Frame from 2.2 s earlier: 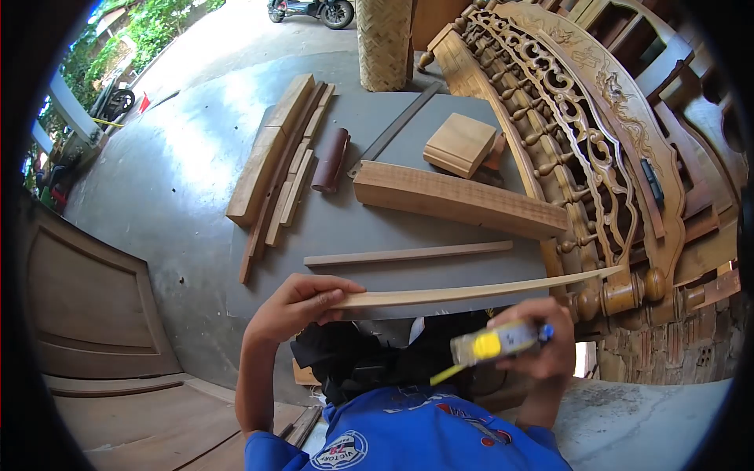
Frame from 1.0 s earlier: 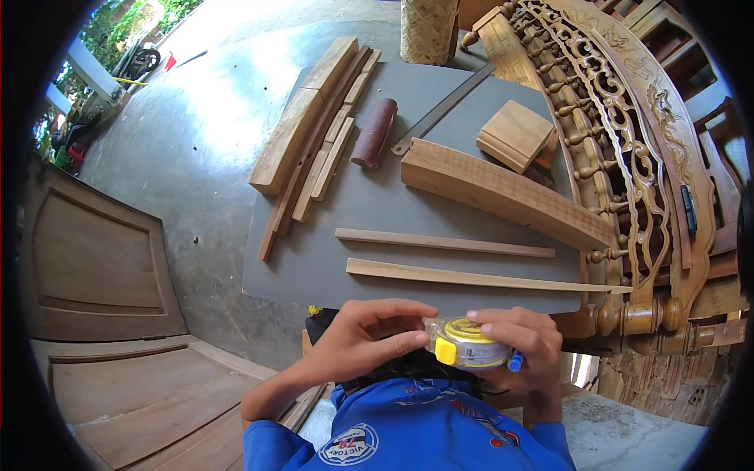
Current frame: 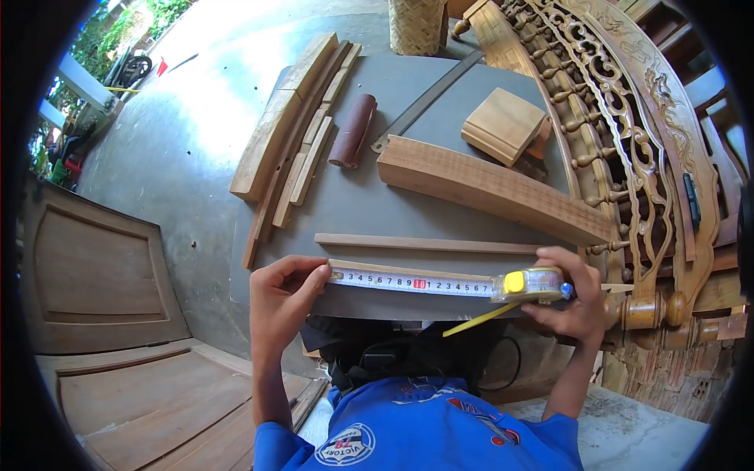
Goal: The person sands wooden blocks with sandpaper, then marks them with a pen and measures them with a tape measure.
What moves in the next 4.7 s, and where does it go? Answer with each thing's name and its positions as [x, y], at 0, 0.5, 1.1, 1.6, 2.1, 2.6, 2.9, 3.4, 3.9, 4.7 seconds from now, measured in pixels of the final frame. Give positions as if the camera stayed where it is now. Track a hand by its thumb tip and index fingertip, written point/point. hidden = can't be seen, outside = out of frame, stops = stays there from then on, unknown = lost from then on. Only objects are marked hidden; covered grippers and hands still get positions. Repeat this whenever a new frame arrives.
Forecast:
yellow and clear tape measure: [530, 284] [531, 283] [529, 294] [515, 304] [516, 299] [519, 291] [519, 292] [515, 303] [520, 304] [534, 296]
blue ballpoint pen: [567, 290] [564, 288] [564, 303] [547, 318] [548, 312] [553, 301] [554, 305] [550, 320] [559, 319] [568, 303]
left hand: [325, 268]/[326, 262] [326, 262]/[325, 258] [335, 269]/[337, 256] [376, 284]/[347, 268] [376, 285]/[359, 275] [365, 299]/[385, 267] [383, 312]/[429, 283] stops
right hand: [524, 310]/[537, 260] [525, 312]/[536, 269] [522, 318]/[535, 276] [510, 331]/[523, 283] [508, 329]/[526, 279] [514, 323]/[526, 273] [513, 321]/[526, 274] [512, 326]/[523, 282] [518, 333]/[534, 284] [531, 329]/[550, 277]

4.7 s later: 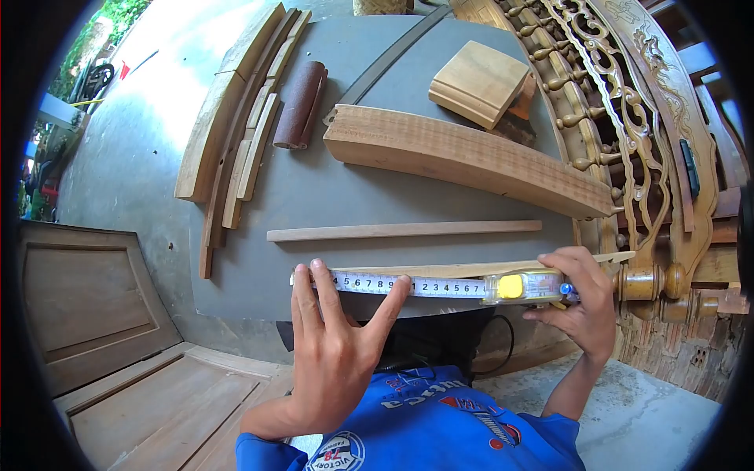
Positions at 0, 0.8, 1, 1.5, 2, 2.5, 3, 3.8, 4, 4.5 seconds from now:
yellow and clear tape measure: [528, 287] [525, 274] [525, 274] [525, 274] [525, 274] [515, 286] [521, 282] [516, 280] [517, 285] [505, 295]
blue ballpoint pen: [567, 290] [540, 320] [458, 266] [453, 298] [478, 290] [542, 326] [555, 316] [552, 308] [550, 306] [534, 307]
left hand: [347, 315]/[401, 278] [338, 314]/[402, 276] [338, 314]/[402, 277] [342, 312]/[401, 277] [339, 309]/[401, 274] [339, 312]/[400, 275] [334, 312]/[401, 273] [351, 317]/[414, 276] stops
right hand: [524, 319]/[545, 260] [673, 325]/[618, 324] [575, 272]/[488, 216] [406, 260]/[427, 258] [481, 241]/[448, 233] [494, 313]/[517, 262] [497, 309]/[523, 259] [501, 305]/[514, 260] [501, 310]/[507, 262] [492, 332]/[479, 279]

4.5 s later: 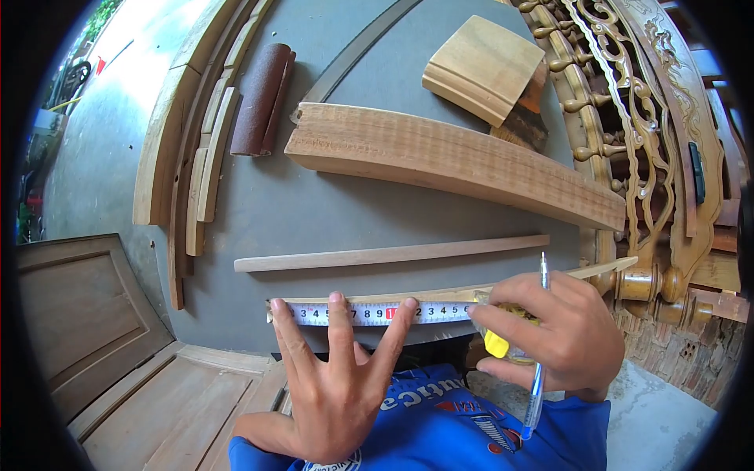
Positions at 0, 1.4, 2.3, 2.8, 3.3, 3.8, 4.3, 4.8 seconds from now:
pale thin wooden strip: [459, 294] [459, 294] [459, 294] [459, 294] [459, 294] [459, 294] [459, 294] [481, 294]
yellow and clear tape measure: [509, 332] [525, 336] [525, 336] [514, 336] [507, 326] [503, 325] [629, 141] [321, 23]
blue ballpoint pen: [540, 347] [521, 275] [525, 275] [573, 368] [536, 380] [537, 377] [615, 361] [310, 4]
left hand: [335, 349]/[403, 303] [339, 351]/[405, 304] [339, 350]/[405, 305] [344, 349]/[407, 301] [340, 337]/[385, 303] [299, 339]/[309, 307] outside [381, 324]/[393, 309]
right hand: [492, 369]/[482, 317] [427, 302]/[463, 286] [428, 301]/[464, 285] [498, 371]/[486, 300] [496, 359]/[494, 318] [492, 365]/[492, 316] unknown

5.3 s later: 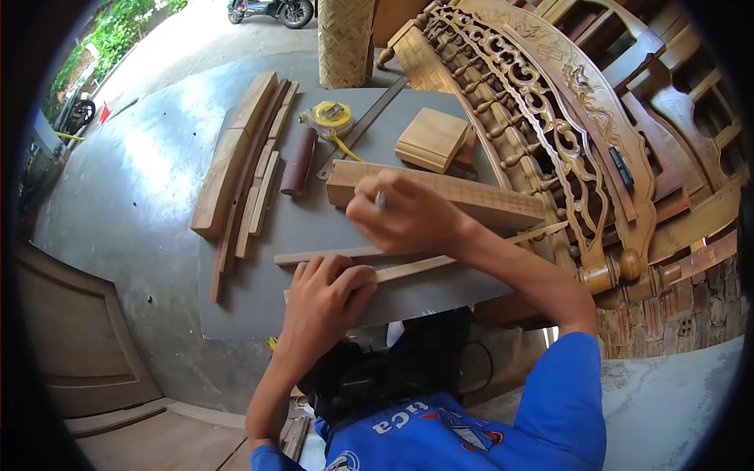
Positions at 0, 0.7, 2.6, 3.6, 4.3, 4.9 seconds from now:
pale thin wooden strip: [430, 264] [390, 281] [384, 286] [383, 287] [442, 249] [475, 166]
blue ballpoint pen: [381, 200] [450, 252] [450, 259] [453, 264] [494, 221] [502, 284]
thick brown wooden beam: [454, 197] [454, 197] [454, 197] [454, 197] [453, 172] [447, 268]
left hand: [370, 288]/[368, 275] [368, 292]/[366, 276] [368, 295]/[367, 276] [367, 296]/[367, 275] [386, 272]/[378, 256] [381, 189]/[373, 181]
right hand: [362, 215]/[370, 210] [391, 251]/[421, 257] [392, 257]/[424, 263] [393, 261]/[424, 267] [470, 200]/[487, 155] [466, 277]/[468, 243]

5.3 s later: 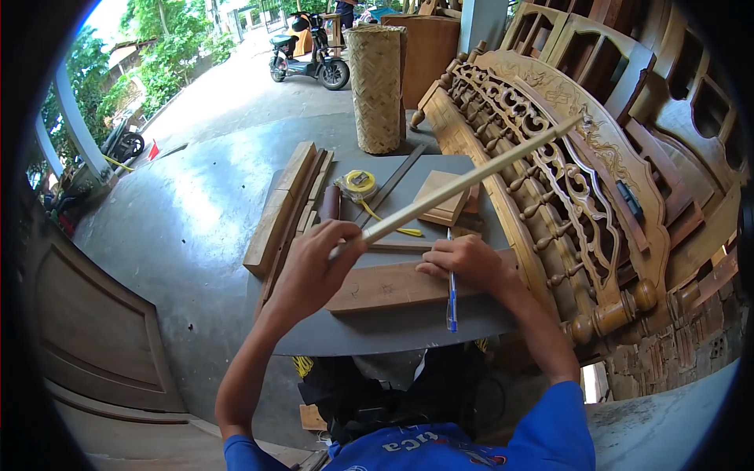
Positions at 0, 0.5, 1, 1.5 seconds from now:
pale thin wooden strip: [465, 183] [449, 269] [439, 273] [439, 273]
blue ballpoint pen: [451, 283] [422, 208] [340, 197] [273, 204]
left hand: [362, 245]/[357, 234] [386, 274]/[384, 258] [317, 245]/[344, 245] [267, 248]/[269, 249]
right hand: [424, 275]/[433, 264] [421, 217]/[430, 179] [341, 211]/[339, 186] [396, 155]/[409, 134]

